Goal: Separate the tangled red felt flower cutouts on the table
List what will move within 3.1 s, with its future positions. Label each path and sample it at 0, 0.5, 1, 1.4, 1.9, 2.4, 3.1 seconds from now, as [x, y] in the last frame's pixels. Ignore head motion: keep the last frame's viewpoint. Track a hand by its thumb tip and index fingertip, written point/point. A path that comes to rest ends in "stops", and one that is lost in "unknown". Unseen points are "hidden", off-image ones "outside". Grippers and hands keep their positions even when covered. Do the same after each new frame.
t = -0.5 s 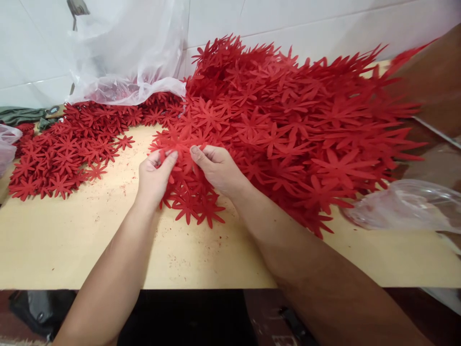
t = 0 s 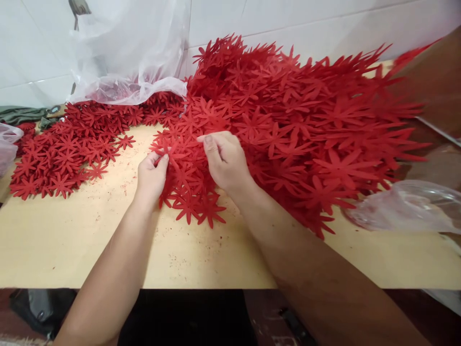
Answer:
tangled clump of red felt flower cutouts: [186, 163] [184, 162] [191, 162] [190, 161] [188, 161] [184, 160] [179, 149]
left hand: [173, 153]/[173, 154] [187, 156]/[182, 164] [179, 157]/[177, 167] [172, 156]/[172, 155] [185, 152]/[177, 158] [161, 155]/[157, 151] [164, 152]/[167, 148]
right hand: [204, 136]/[196, 146] [177, 162]/[181, 159] [212, 134]/[218, 138] [211, 127]/[217, 152] [181, 158]/[198, 156] [193, 193]/[205, 141] [185, 151]/[179, 152]

